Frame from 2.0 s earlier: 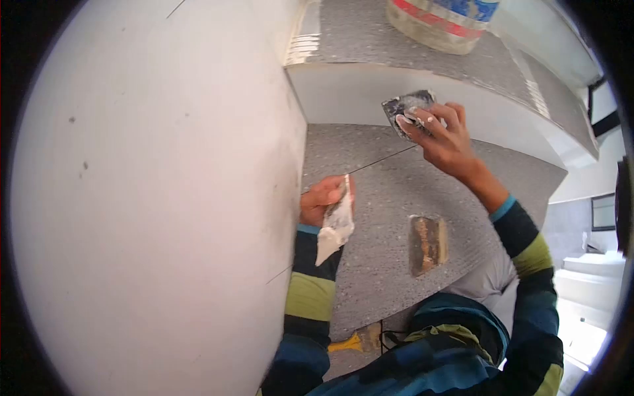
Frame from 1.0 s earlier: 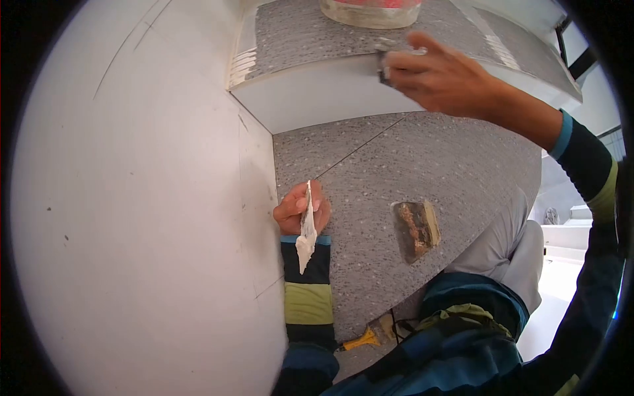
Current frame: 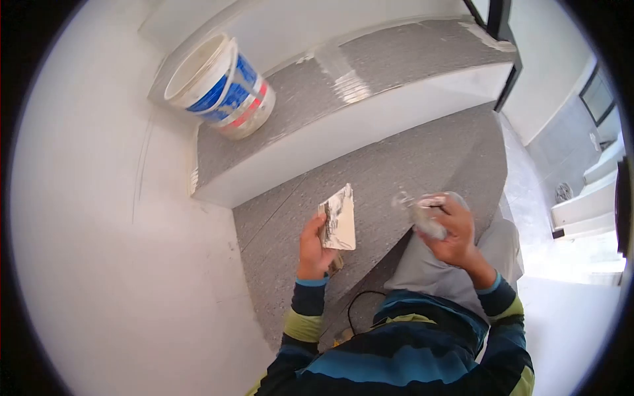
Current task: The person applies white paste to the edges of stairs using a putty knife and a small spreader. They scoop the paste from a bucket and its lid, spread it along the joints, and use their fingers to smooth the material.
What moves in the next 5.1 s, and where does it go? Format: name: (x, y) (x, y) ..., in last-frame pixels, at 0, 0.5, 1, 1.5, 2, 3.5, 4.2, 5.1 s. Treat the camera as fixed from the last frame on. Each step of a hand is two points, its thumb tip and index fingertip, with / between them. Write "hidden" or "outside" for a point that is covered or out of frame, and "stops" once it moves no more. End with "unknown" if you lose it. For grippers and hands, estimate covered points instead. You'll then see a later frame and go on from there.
wide metal putty knife with wooden grip: (338, 220) (363, 214) (258, 245) (261, 252) (261, 253) (258, 249) (300, 194) (316, 264)
small dark metal scraper: (418, 213) (396, 212) (447, 70) outside outside hidden hidden hidden
yellow plastic spreader: hidden hidden outside outside outside outside (383, 198) (353, 217)
left hand: (320, 214)/(332, 204) (350, 213)/(359, 200) (243, 252)/(244, 241) (246, 259)/(245, 253) (245, 260)/(242, 256) (246, 259)/(245, 253) (283, 213)/(279, 197) (296, 267)/(300, 255)
right hand: (424, 228)/(420, 209) (413, 223)/(397, 209) (452, 86)/(454, 80) outside outside outside (391, 201)/(380, 194) (358, 230)/(351, 219)

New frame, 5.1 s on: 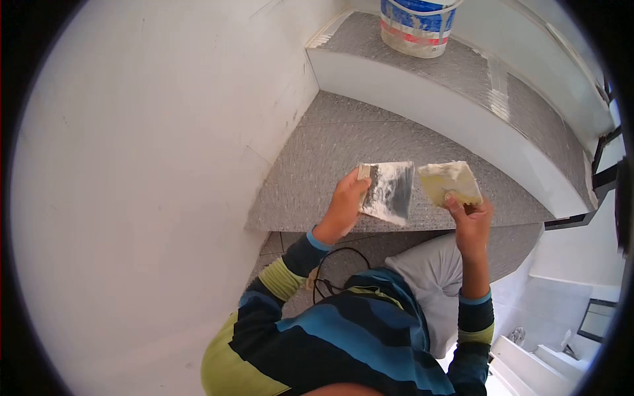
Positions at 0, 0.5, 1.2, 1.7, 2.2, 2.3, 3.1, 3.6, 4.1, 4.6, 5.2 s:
wide metal putty knife with wooden grip: (385, 191) (337, 175) (321, 178) (320, 176) (323, 164) (336, 150) (362, 169) (351, 157) (327, 138) (324, 154) (324, 150)
yellow plastic spreader: (450, 184) (455, 206) (445, 209) (436, 199) (438, 176) (428, 178) (421, 164) (396, 160) (382, 129) (325, 91) (327, 87)
left hand: (368, 179)/(378, 174) (320, 172)/(324, 163) (305, 168)/(305, 177) (305, 168)/(305, 174) (305, 163)/(309, 156) (318, 151)/(322, 143) (348, 158)/(357, 150) (335, 143)/(347, 138) (314, 124)/(324, 119) (320, 139)/(331, 140) (319, 136)/(330, 136)
right hand: (449, 196)/(448, 184) (455, 217)/(458, 206) (443, 215)/(447, 211) (435, 204)/(435, 199) (440, 182)/(440, 177) (431, 184)/(430, 177) (419, 175)/(423, 161) (409, 173)/(390, 155) (393, 136)/(385, 131) (334, 100)/(325, 96) (343, 98)/(340, 97)

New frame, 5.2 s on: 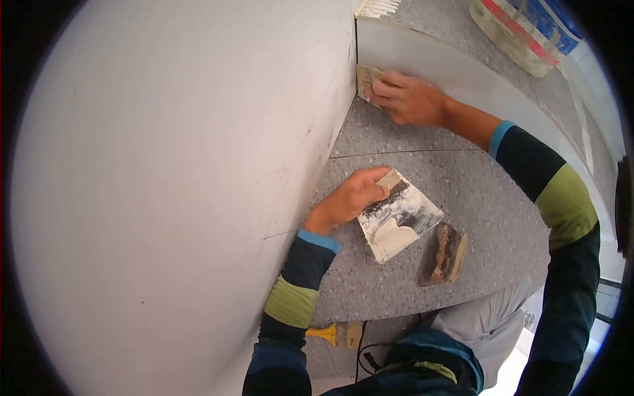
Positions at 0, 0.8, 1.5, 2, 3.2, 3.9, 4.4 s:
wide metal putty knife with wooden grip: (398, 216) (391, 181) (382, 179) (384, 179) (364, 212) (503, 261) (481, 229)
yellow plastic spreader: (371, 85) (450, 191) (380, 78) (386, 74) (566, 254) (539, 285) (532, 260)
left hand: (389, 191)/(403, 186) (371, 166)/(383, 156) (358, 162)/(371, 153) (360, 160)/(371, 151) (327, 190)/(355, 156) (490, 271)/(491, 251) (471, 210)/(478, 201)
right hand: (402, 105)/(395, 103) (476, 205)/(454, 198) (401, 103)/(384, 92) (404, 104)/(402, 93) (564, 263)/(565, 251) (536, 286)/(542, 281) (543, 271)/(537, 266)

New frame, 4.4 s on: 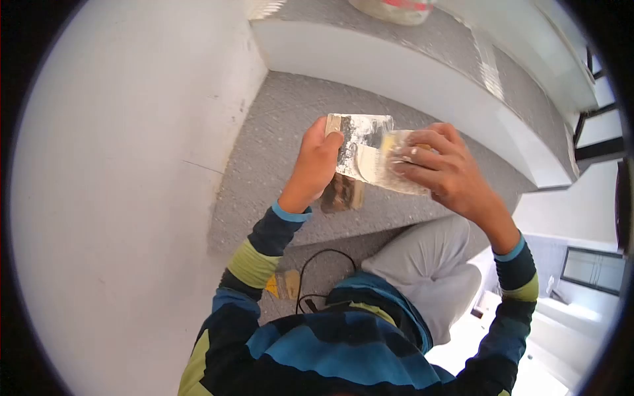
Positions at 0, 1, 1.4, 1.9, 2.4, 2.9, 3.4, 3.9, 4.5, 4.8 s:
wide metal putty knife with wooden grip: (359, 147) (337, 156) (343, 155) (345, 116) (439, 180) (472, 209) (413, 200) (354, 174) (332, 187) (329, 185)
yellow plastic spreader: (406, 161) (297, 37) (290, 33) (461, 136) (499, 203) (462, 218) (466, 227) (431, 182) (311, 81) (293, 70)
left hand: (342, 130)/(352, 125) (330, 135)/(343, 131) (329, 132)/(342, 128) (331, 112)/(347, 102) (424, 175)/(429, 158) (454, 235)/(451, 209) (394, 193)/(405, 185) (334, 161)/(345, 150) (328, 167)/(340, 164) (324, 165)/(338, 162)
right hand: (428, 174)/(411, 165) (321, 66)/(319, 58) (305, 53)/(295, 44) (460, 151)/(460, 133) (497, 208)/(501, 198) (468, 226)/(460, 211) (463, 232)/(469, 217) (454, 188)/(440, 178) (327, 96)/(310, 89) (310, 86)/(298, 79)

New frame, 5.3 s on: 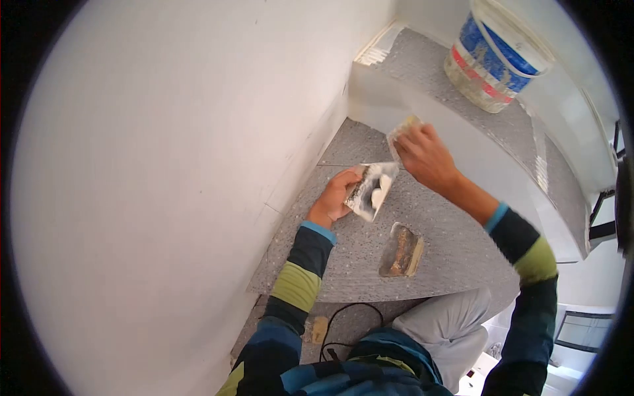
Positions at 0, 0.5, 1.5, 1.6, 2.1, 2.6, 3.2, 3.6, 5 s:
wide metal putty knife with wooden grip: (371, 190) (380, 199) (328, 200) (327, 200) (329, 199) (363, 173) (369, 174) (379, 183) (331, 179)
yellow plastic spreader: (404, 137) (441, 175) (354, 124) (353, 124) (358, 102) (437, 136) (585, 180) (608, 149) hidden
left hand: (362, 175)/(375, 171) (372, 178)/(386, 175) (330, 173)/(335, 180) (328, 173)/(334, 178) (330, 170)/(336, 175) (355, 158)/(369, 158) (365, 160)/(376, 151) (372, 162)/(382, 156) (328, 156)/(340, 157)
right hand: (411, 157)/(407, 150) (440, 183)/(443, 177) (363, 121)/(362, 120) (361, 122)/(361, 120) (364, 100)/(363, 95) (445, 147)/(442, 135) (591, 186)/(589, 183) unknown

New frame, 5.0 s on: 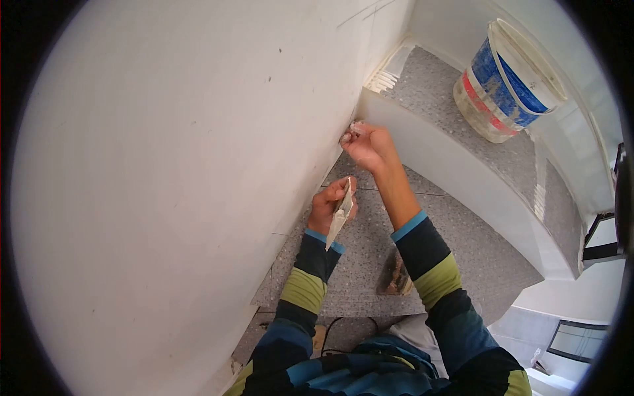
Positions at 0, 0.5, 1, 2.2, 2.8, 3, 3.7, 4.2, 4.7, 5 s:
wide metal putty knife with wooden grip: (340, 213) (342, 213) (371, 190) (338, 204) (339, 205) (340, 205) (339, 204) (348, 185) (358, 184) (365, 190)
left hand: (337, 191)/(349, 190) (340, 191)/(353, 191) (362, 176)/(375, 173) (333, 180)/(352, 172) (335, 181)/(350, 178) (335, 181)/(352, 176) (331, 182)/(351, 176) (342, 167)/(352, 167) (346, 170)/(360, 166) (354, 174)/(365, 169)
right hand: (354, 124)/(359, 119) (373, 88)/(370, 82) (398, 208)/(383, 170) (375, 137)/(377, 101) (368, 135)/(367, 101) (365, 122)/(369, 84) (366, 155)/(362, 127) (380, 171)/(377, 137) (395, 204)/(382, 185) (403, 193)/(393, 176)

